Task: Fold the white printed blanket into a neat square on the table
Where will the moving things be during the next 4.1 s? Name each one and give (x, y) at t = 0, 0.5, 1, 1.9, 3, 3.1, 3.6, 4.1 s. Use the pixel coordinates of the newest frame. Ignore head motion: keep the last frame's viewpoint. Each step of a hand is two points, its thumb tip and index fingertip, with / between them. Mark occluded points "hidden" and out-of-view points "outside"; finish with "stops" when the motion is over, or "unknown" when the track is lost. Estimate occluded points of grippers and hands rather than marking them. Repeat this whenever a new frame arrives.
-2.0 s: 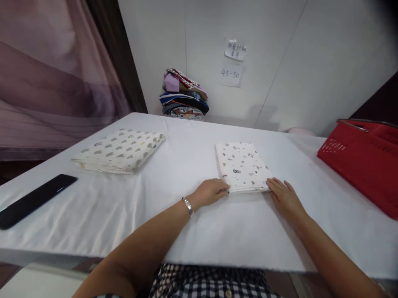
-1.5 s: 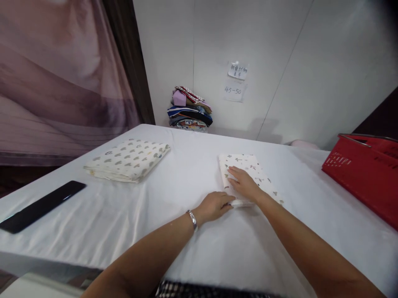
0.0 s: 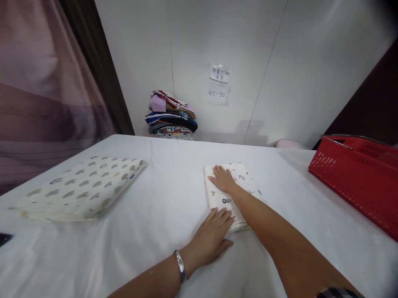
white folded blanket with small prints: (231, 191) (231, 191) (231, 191) (231, 191) (224, 193) (223, 190) (223, 188) (216, 185)
left hand: (231, 243)/(237, 220) (231, 244)/(237, 220) (231, 244)/(237, 220) (226, 232)/(237, 220) (215, 217)/(224, 214) (215, 217)/(223, 216) (205, 208)/(211, 208) (191, 208)/(193, 199)
right hand: (209, 177)/(213, 168) (221, 175)/(224, 167) (231, 174)/(233, 168) (263, 200)/(266, 191) (258, 189)/(258, 183) (257, 183)/(257, 177) (253, 182)/(252, 177) (256, 193)/(254, 186)

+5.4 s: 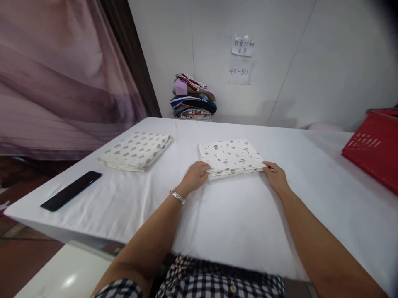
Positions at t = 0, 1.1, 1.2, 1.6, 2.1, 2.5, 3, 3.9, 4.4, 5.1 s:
left hand: (207, 173)/(213, 170) (205, 173)/(210, 169) (205, 174)/(210, 171) (205, 174)/(211, 172) (209, 175)/(211, 176) (209, 177)/(212, 173) (209, 176)/(211, 174) (209, 177)/(212, 174) (211, 178)/(213, 177) (211, 179)/(213, 181)
right hand: (265, 167)/(262, 163) (264, 168)/(262, 163) (264, 168)/(262, 163) (264, 168)/(262, 163) (264, 168)/(262, 163) (264, 168)/(262, 163) (264, 168)/(262, 163) (266, 167)/(263, 162) (268, 168)/(264, 163) (230, 163)/(230, 159)

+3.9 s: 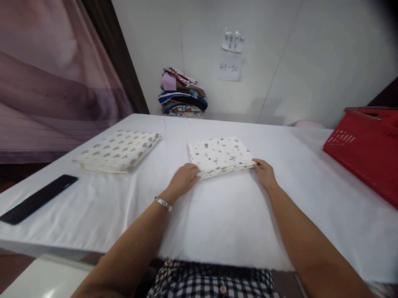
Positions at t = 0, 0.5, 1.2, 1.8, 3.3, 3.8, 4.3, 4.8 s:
white folded blanket with small prints: (220, 156) (220, 156) (220, 156) (220, 156) (218, 156) (236, 165) (232, 161) (233, 161)
left hand: (199, 177)/(202, 173) (201, 177)/(204, 176) (201, 179)/(203, 180) (202, 179)/(205, 180) (198, 173)/(197, 167) (220, 196)/(226, 192) (197, 165)/(196, 156) (199, 164)/(204, 159)
right hand: (256, 164)/(252, 160) (258, 165)/(254, 160) (221, 162)/(221, 157) (195, 159)/(194, 152) unknown

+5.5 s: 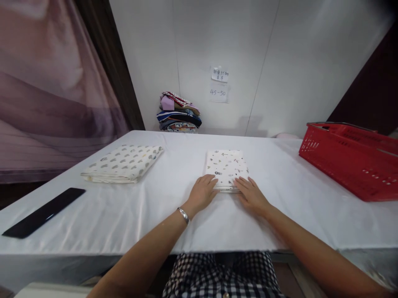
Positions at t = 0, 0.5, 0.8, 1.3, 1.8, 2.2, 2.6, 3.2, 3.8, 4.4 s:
left hand: (217, 190)/(218, 182) (224, 182)/(223, 174) (223, 181)/(222, 174) unknown
right hand: (239, 194)/(232, 182) (230, 182)/(227, 172) (226, 172)/(228, 166) (240, 158)/(241, 159) stops

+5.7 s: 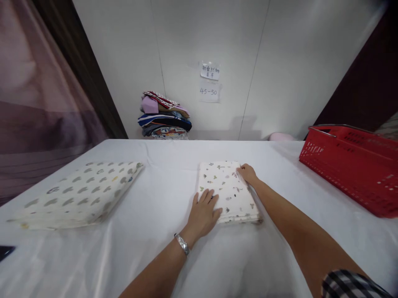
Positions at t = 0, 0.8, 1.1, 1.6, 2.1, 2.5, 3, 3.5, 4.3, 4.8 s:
white folded blanket with small prints: (225, 190) (225, 190) (225, 190) (225, 190) (225, 190) (225, 190) (225, 190) (225, 190) (225, 193) (207, 196)
left hand: (220, 209)/(219, 196) (220, 208)/(219, 196) (220, 209)/(219, 197) (220, 209)/(219, 196) (220, 210)/(219, 197) (220, 210)/(219, 197) (220, 210)/(219, 197) (220, 210)/(220, 198) (211, 201)/(206, 191) (175, 188)/(167, 180)
right hand: (239, 169)/(239, 171) (243, 181)/(244, 178) (243, 189)/(243, 180) (249, 207)/(248, 195) (236, 216)/(234, 200) (218, 181)/(220, 169) (224, 172)/(229, 166) (226, 171)/(228, 167) (248, 208)/(244, 199) (226, 245)/(220, 230)

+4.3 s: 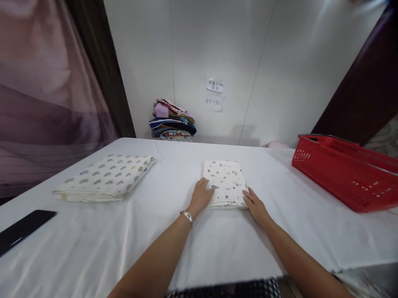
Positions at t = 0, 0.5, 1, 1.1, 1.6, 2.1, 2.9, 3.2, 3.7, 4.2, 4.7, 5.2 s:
white folded blanket with small prints: (225, 182) (210, 183) (207, 185) (207, 186) (208, 188) (211, 189) stops
left hand: (213, 189)/(209, 182) (183, 177)/(176, 171) (181, 181)/(172, 174) (181, 181)/(173, 174) (183, 173)/(176, 167) (207, 204)/(207, 198) (244, 202)/(243, 200) stops
right hand: (244, 197)/(241, 191) (225, 221)/(220, 211) (240, 174)/(239, 172) (237, 174)/(236, 171) (241, 198)/(241, 187) (250, 196)/(247, 194) (247, 200)/(244, 198) stops

